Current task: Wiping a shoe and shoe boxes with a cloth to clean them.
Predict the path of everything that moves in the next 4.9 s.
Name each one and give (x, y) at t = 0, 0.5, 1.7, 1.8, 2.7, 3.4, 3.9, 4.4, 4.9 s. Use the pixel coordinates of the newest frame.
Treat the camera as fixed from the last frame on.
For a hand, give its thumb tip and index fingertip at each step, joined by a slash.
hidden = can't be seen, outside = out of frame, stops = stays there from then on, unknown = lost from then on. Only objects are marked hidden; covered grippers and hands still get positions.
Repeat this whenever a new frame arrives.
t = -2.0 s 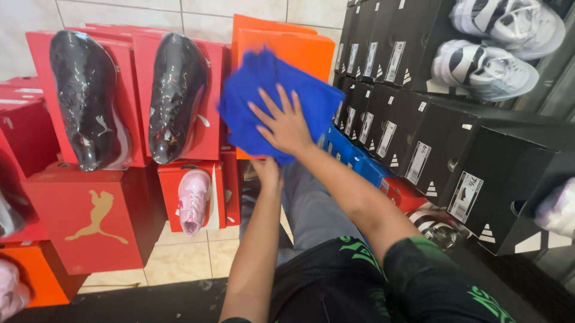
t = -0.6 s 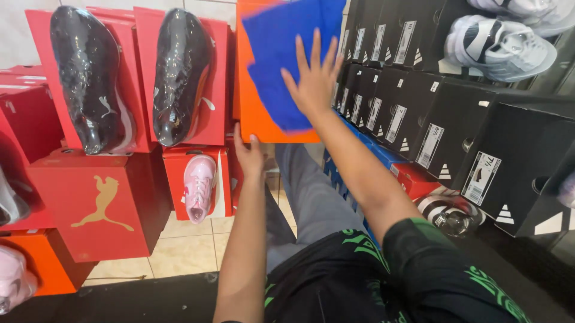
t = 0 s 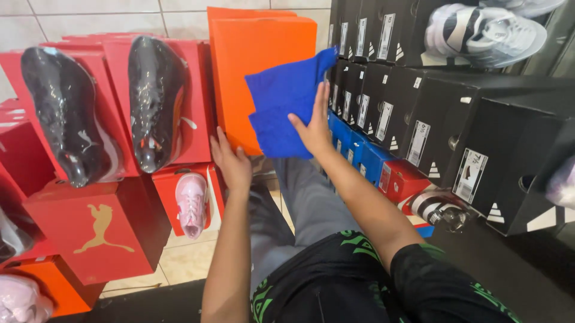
blue cleaning cloth: (287, 103) (285, 70) (285, 70) (286, 49) (280, 92) (276, 144) (286, 143) (295, 145) (280, 70)
orange Nike shoe box: (264, 88) (262, 76) (257, 78) (256, 78) (256, 82) (254, 89) stops
left hand: (239, 147)/(218, 128) (236, 96)/(212, 84) (237, 95)/(212, 84) (236, 95)/(211, 85) (233, 95)/(207, 86) stops
right hand: (289, 114)/(320, 82) (289, 53)/(305, 38) (294, 52)/(306, 46) (296, 31)/(301, 27) (285, 81)/(298, 69) (302, 140)/(279, 124) (305, 134)/(286, 125) (310, 129)/(297, 125) (262, 104)/(257, 74)

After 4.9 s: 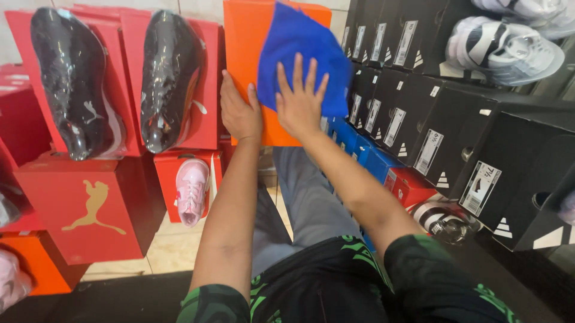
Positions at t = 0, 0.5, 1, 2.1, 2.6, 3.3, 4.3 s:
blue cleaning cloth: (301, 61) (269, 62) (265, 23) (240, 0) (248, 7) (261, 12) (303, 107)
right hand: (278, 94)/(277, 63) (261, 96)/(253, 76) (236, 33)/outside (226, 7)/outside (242, 10)/(261, 5) (240, 4)/outside (299, 119)/(306, 109)

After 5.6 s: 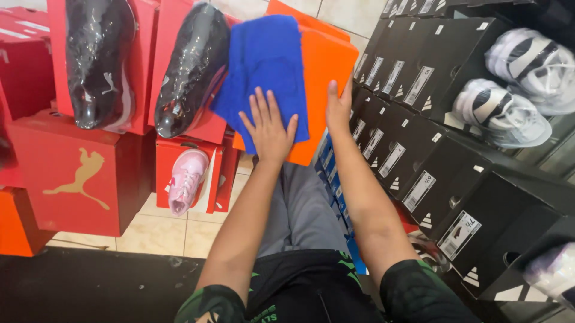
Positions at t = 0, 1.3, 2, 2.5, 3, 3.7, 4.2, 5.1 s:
blue cleaning cloth: (265, 81) (255, 92) (251, 111) (276, 49) (267, 69) (251, 119) (273, 54) (321, 155)
orange Nike shoe box: (292, 97) (301, 102) (301, 102) (300, 106) (300, 105) (298, 104) (299, 104) (310, 105)
left hand: (297, 115)/(272, 91) (264, 90)/(260, 84) (254, 105)/(250, 106) (279, 41)/(270, 26) (263, 60)/(261, 59) (249, 110)/(247, 107) (274, 43)/(267, 32) (309, 162)/(319, 144)
right hand: (328, 79)/(348, 62) (317, 90)/(346, 70) (317, 91)/(342, 71) (319, 93)/(344, 74) (321, 93)/(342, 75) (315, 91)/(345, 70) (317, 92)/(345, 73) (369, 123)/(374, 104)

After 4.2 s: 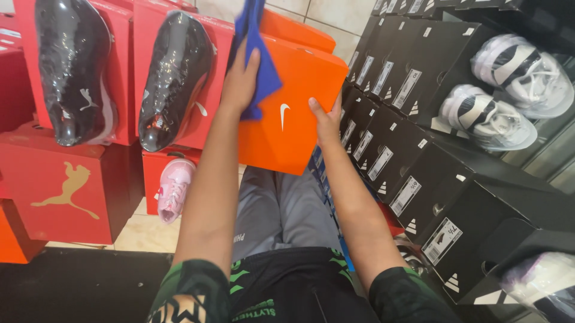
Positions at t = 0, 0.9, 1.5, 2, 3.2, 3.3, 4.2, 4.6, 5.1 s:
blue cleaning cloth: (256, 61) (304, 165) (329, 94) (364, 93) (364, 86) (376, 91) (328, 127) (362, 112) (331, 79)
orange Nike shoe box: (285, 109) (296, 112) (317, 114) (318, 113) (318, 112) (317, 111) (307, 112) (317, 112) (313, 112)
left hand: (256, 50)/(249, 38) (291, 174)/(303, 154) (368, 111)/(357, 86) (402, 134)/(397, 111) (400, 121)/(392, 99) (401, 136)/(408, 115) (340, 184)/(338, 165) (389, 161)/(383, 143) (373, 109)/(363, 99)
right hand: (303, 98)/(331, 77) (354, 130)/(360, 110) (378, 172)/(388, 139) (388, 164)/(388, 135) (392, 160)/(384, 133) (391, 161)/(385, 136) (384, 160)/(385, 134) (394, 159)/(391, 133) (390, 160)/(383, 138)

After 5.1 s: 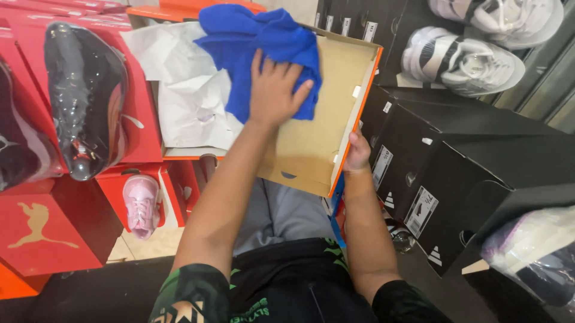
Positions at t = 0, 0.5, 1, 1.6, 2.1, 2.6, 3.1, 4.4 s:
blue cleaning cloth: (261, 58) (304, 69) (256, 59) (297, 68) (264, 67) (285, 138) (218, 249) (177, 320)
orange Nike shoe box: (257, 99) (256, 94) (255, 91) (256, 92) (253, 97) (261, 94) (188, 107) (287, 234)
left hand: (315, 84)/(305, 72) (353, 94)/(352, 75) (323, 89)/(311, 68) (349, 114)/(343, 87) (318, 106)/(311, 83) (280, 174)/(289, 159) (241, 237)/(235, 239) (199, 308)/(197, 277)
right hand: (351, 135)/(341, 111) (351, 130)/(339, 111) (349, 134)/(343, 104) (346, 133)/(338, 97) (351, 135)/(337, 101) (350, 136)/(353, 100) (166, 144)/(192, 91) (310, 272)/(325, 229)

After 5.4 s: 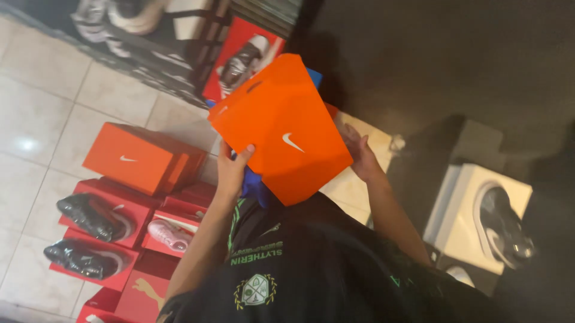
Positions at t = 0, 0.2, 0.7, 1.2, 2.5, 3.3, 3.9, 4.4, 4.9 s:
blue cleaning cloth: (253, 187) (282, 175) (341, 185) (315, 172) (305, 176) (304, 158) (308, 154) (310, 151) (309, 158)
orange Nike shoe box: (282, 130) (340, 129) (433, 139) (435, 146) (353, 114) (327, 115) (329, 110) stops
left hand: (253, 141)/(232, 126) (293, 128)/(274, 118) (349, 171)/(354, 147) (346, 144)/(332, 127) (323, 162)/(312, 156) (305, 144)/(296, 145) (308, 139)/(296, 143) (310, 137)/(310, 140) (306, 149)/(299, 146)
right hand: (363, 134)/(342, 126) (383, 180)/(351, 159) (438, 185)/(428, 173) (442, 154)/(438, 134) (347, 165)/(347, 161) (328, 149)/(331, 148) (332, 143)/(330, 143) (334, 143)/(331, 143) (334, 149)/(328, 152)

